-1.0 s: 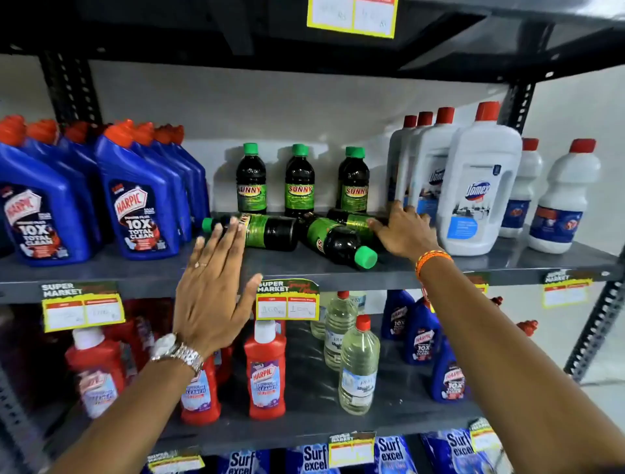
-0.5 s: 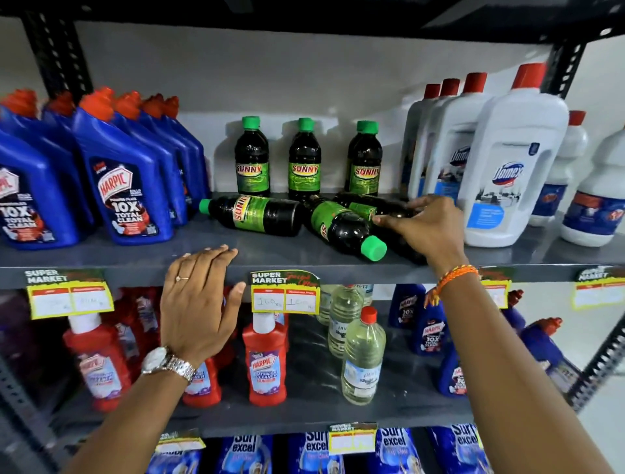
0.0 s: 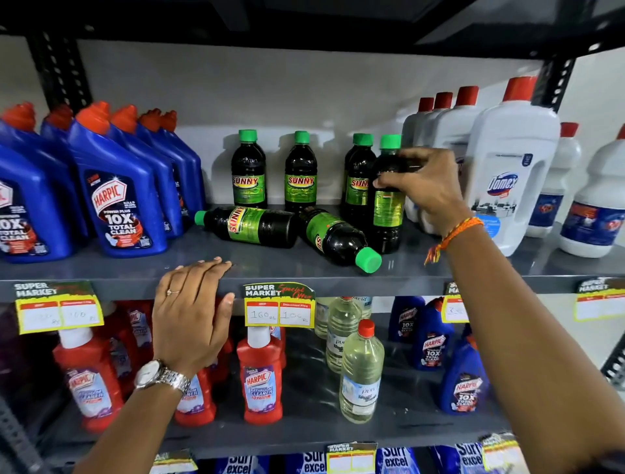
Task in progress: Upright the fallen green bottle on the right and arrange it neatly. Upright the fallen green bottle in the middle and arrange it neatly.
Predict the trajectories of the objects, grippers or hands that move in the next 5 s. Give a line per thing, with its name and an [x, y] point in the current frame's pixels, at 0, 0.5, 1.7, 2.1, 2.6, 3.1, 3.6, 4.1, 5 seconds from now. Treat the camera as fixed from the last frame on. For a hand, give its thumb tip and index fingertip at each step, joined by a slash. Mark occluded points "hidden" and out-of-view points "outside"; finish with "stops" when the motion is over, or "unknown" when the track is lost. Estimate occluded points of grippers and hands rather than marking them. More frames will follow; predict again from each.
dark Sunny bottle with green cap: [388, 198] [381, 194] [381, 196] [372, 200] stops
dark Sunny bottle with green cap: [336, 237] [336, 237] [336, 237] [336, 237] [335, 237] [327, 201] [313, 201] [321, 201] [320, 195]
left hand: [225, 288]/[221, 263] [227, 287]/[221, 263] [225, 287]/[222, 265] [228, 289]/[223, 265] [227, 293]/[223, 267] [229, 293]/[224, 267] [227, 294]/[225, 267] [227, 294]/[225, 267] [201, 300]/[191, 269]
right hand: [373, 183]/[390, 163] [370, 240]/[389, 211] [362, 244]/[385, 217] [397, 229]/[408, 215] [346, 248]/[364, 249] [336, 167]/[341, 135] [306, 170]/[307, 134] [307, 176]/[327, 149] [241, 240]/[254, 221]

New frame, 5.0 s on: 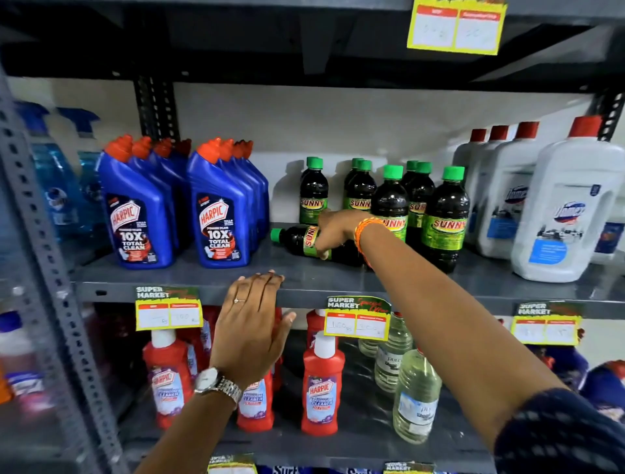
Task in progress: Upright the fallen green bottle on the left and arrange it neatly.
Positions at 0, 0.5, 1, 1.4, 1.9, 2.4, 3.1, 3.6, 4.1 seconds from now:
dark Sunny bottle with green cap: [389, 216] [389, 216] [389, 216] [389, 216] [389, 216] [387, 222] [375, 221] stops
dark Sunny bottle with green cap: [318, 243] [309, 232] [324, 218] [325, 217] [321, 218] [320, 219] [305, 217] [308, 218] [309, 220]
left hand: [288, 310]/[276, 281] [288, 311]/[277, 281] [289, 309]/[276, 282] [288, 307]/[276, 280] [291, 301]/[278, 281] [331, 262]/[310, 237] [313, 259]/[296, 239] [315, 261]/[293, 240] [306, 290]/[289, 276]
right hand: [318, 256]/[326, 240] [303, 248]/[313, 233] [303, 237]/[318, 218] [312, 253]/[335, 227] [309, 256]/[327, 232] [372, 269]/[406, 241] [366, 261]/[390, 238] [365, 264]/[392, 241] [419, 261]/[461, 247]

